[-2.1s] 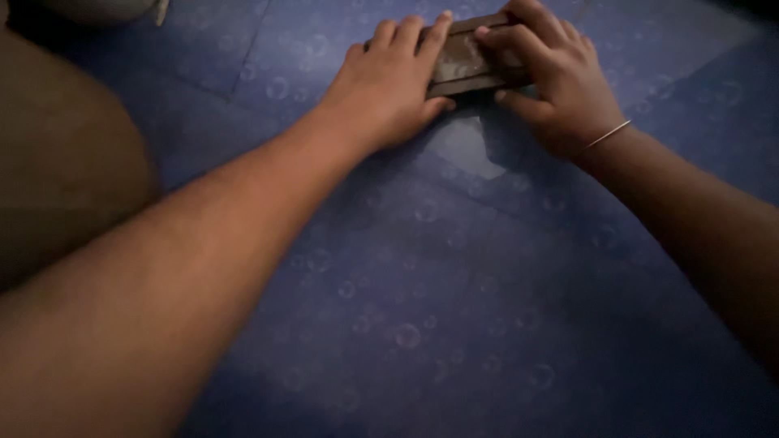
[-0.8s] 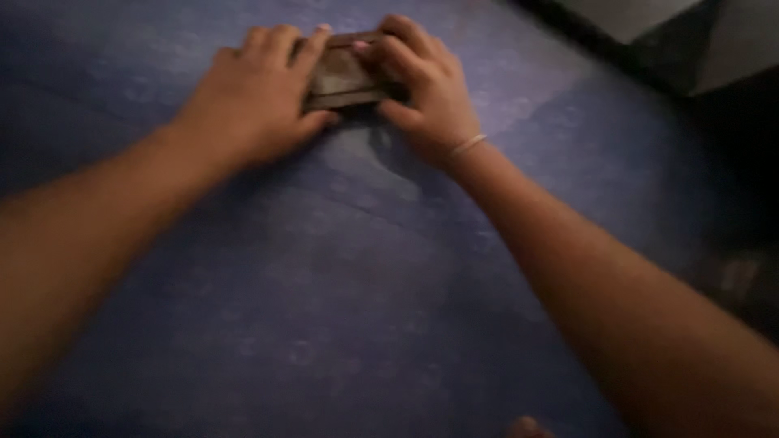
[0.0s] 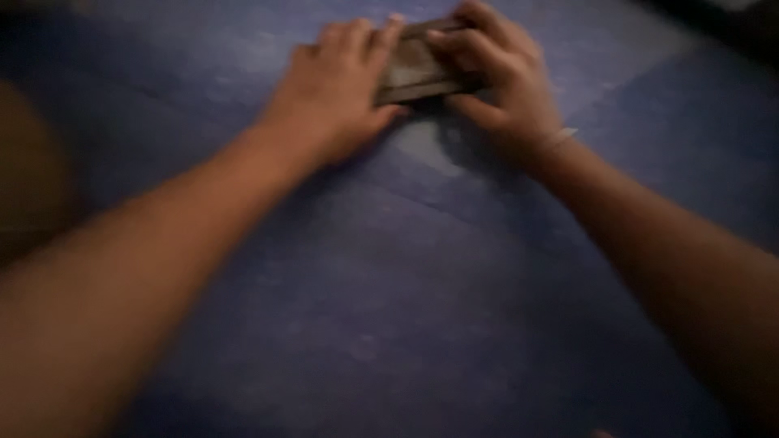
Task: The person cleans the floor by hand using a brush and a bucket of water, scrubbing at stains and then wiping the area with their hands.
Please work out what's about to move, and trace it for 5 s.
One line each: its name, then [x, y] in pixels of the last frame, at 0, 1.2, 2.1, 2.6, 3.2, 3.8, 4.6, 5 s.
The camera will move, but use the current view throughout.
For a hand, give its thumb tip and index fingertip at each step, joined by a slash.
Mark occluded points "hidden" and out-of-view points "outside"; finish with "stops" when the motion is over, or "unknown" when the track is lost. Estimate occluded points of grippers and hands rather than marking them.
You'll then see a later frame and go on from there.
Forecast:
wooden scrub brush with green bristles: [411, 63] [411, 54] [396, 54] outside [410, 83] [413, 25] [412, 83] [409, 32]
left hand: [400, 114]/[392, 15] [402, 107]/[393, 7] [387, 105]/[383, 8] outside [397, 129]/[405, 37] [419, 52]/outside [410, 41]/[385, 48] outside
right hand: [453, 95]/[442, 40] [458, 94]/[440, 26] [434, 95]/[427, 23] [406, 16]/outside [425, 114]/[424, 51] [406, 61]/outside [394, 109]/[411, 36] [385, 70]/outside

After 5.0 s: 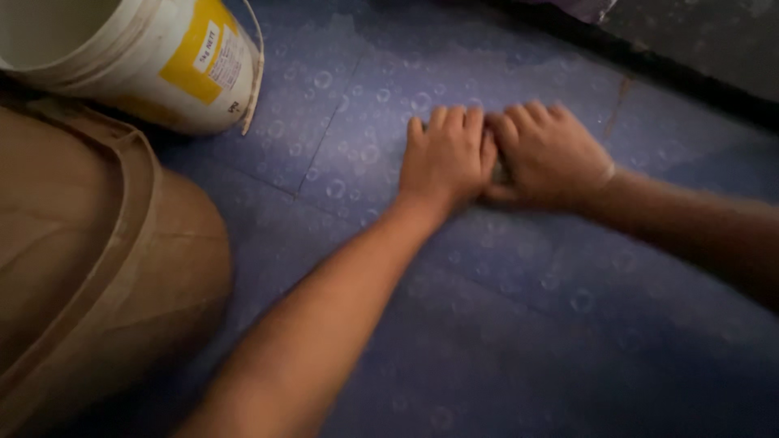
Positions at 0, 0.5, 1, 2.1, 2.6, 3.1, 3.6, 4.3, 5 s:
wooden scrub brush with green bristles: [498, 164] [501, 206] [504, 188] [523, 87] [511, 88] [582, 28] [585, 16] [602, 3] outside
left hand: [493, 135]/[478, 126] [498, 185]/[483, 174] [502, 168]/[484, 159] [508, 58]/[489, 66] [499, 60]/[484, 68] [497, 51]/[477, 49] [540, 64]/[501, 14] [583, 29]/outside [586, 15]/outside
right hand: [475, 190]/[495, 119] [488, 239]/[504, 171] [491, 219]/[505, 159] [504, 135]/[532, 76] [491, 119]/[502, 57] [564, 63]/outside [569, 48]/outside outside outside

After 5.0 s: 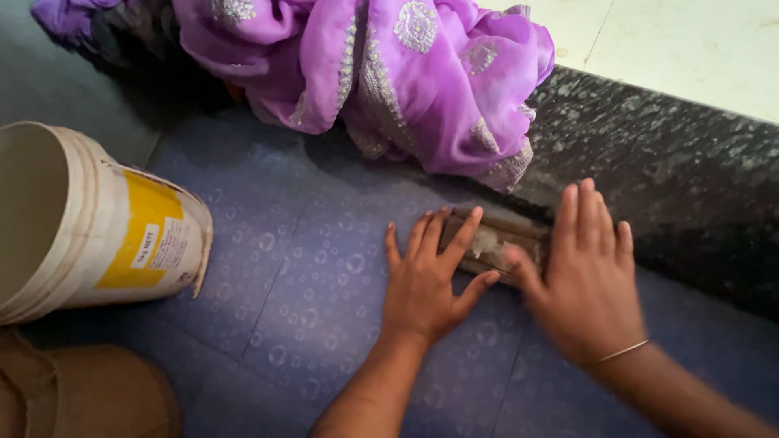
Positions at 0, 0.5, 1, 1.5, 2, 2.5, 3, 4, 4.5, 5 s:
wooden scrub brush with green bristles: [499, 248] [498, 249] [415, 358] [419, 343] [428, 324] [436, 378] [435, 338] [407, 358] stops
left hand: [499, 273]/[476, 207] [493, 280]/[467, 216] [386, 383]/[384, 330] [391, 368]/[384, 313] [394, 355]/[391, 309] [389, 394]/[377, 356] [381, 305]/[381, 289] [398, 392]/[376, 341] [394, 386]/[375, 343] [393, 384]/[376, 341]
right hand: [518, 250]/[572, 191] [497, 274]/[528, 233] [426, 401]/[441, 330] [465, 362]/[435, 306] [473, 334]/[443, 287] [459, 391]/[454, 364] [446, 299]/[450, 275] [422, 377]/[408, 347] [410, 354]/[398, 343] [415, 360]/[396, 340]

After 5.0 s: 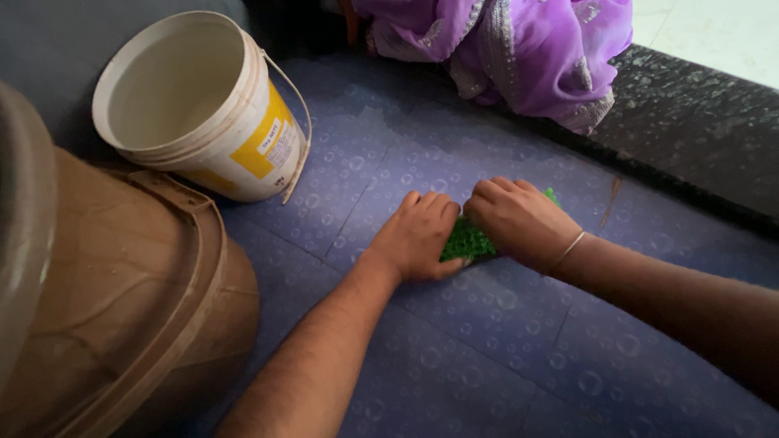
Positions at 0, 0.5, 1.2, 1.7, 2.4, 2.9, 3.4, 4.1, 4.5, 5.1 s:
wooden scrub brush with green bristles: [478, 234] [479, 233] [480, 234] [480, 237] [485, 237] [479, 236] [486, 235] [487, 233] [496, 229] [507, 226]
left hand: [461, 262]/[450, 221] [459, 262]/[450, 222] [459, 263]/[450, 225] [462, 264]/[450, 222] [462, 265]/[450, 223] [462, 265]/[449, 223] [463, 264]/[451, 222] [461, 263]/[451, 220] [459, 263]/[450, 217] [516, 250]/[491, 179]
right hand: [488, 232]/[472, 214] [479, 214]/[482, 207] [485, 224]/[479, 213] [489, 234]/[475, 218] [473, 211]/[475, 212] [478, 234]/[476, 221] [483, 209]/[482, 213] [493, 198]/[498, 200] [568, 166]/[575, 174] [572, 195]/[572, 192]

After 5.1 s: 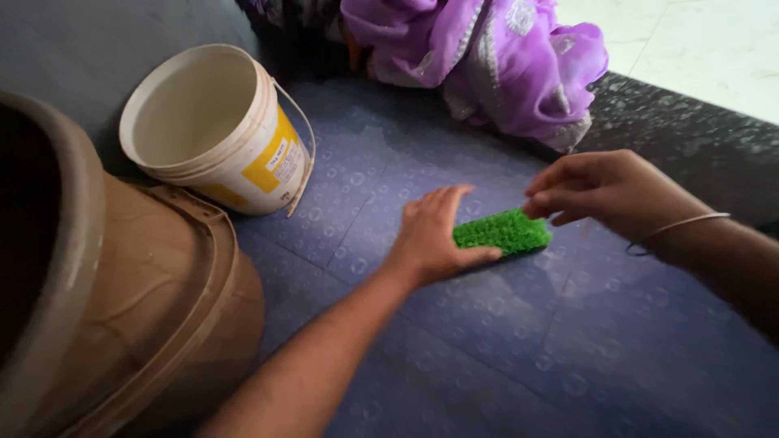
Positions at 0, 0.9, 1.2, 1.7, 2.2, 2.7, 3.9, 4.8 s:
wooden scrub brush with green bristles: [489, 237] [467, 223] [467, 223] [467, 223] [467, 223] [466, 232] [448, 216] [448, 216]
left hand: [493, 256]/[470, 193] [569, 249]/[549, 217] [638, 270]/[613, 231] [664, 302]/[646, 252] [545, 283]/[545, 221] [429, 244]/[428, 226] [25, 101]/outside [45, 96]/outside
right hand: [536, 204]/[539, 202] [656, 250]/[645, 248] outside outside [667, 254]/[643, 205] [499, 266]/[473, 233] [38, 228]/[46, 142] [52, 232]/[19, 158]

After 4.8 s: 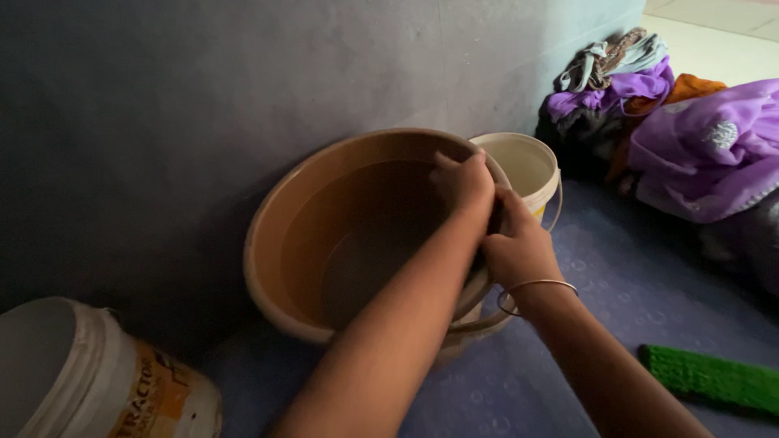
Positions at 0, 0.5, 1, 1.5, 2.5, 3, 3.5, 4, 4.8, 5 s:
large brown plastic bucket: [375, 243] [375, 243] [375, 243] [375, 243] [375, 243] [375, 243] [391, 271] [453, 270] [519, 280] [505, 274]
left hand: [481, 150]/[434, 151] [468, 168]/[445, 181] [452, 222]/[440, 206] [439, 238]/[429, 226] [422, 184]/[405, 151] [350, 211]/[302, 164] [326, 197]/[303, 184] [351, 153]/[340, 153] [424, 159]/[413, 131] [415, 153]/[415, 159]
right hand: [487, 236]/[492, 186] [485, 248]/[487, 193] [485, 254]/[485, 188] [472, 265]/[475, 260] [447, 273]/[440, 242] [425, 271]/[445, 234] [437, 263]/[463, 194] [522, 281]/[548, 214] [525, 312]/[532, 290] [521, 301]/[532, 277]

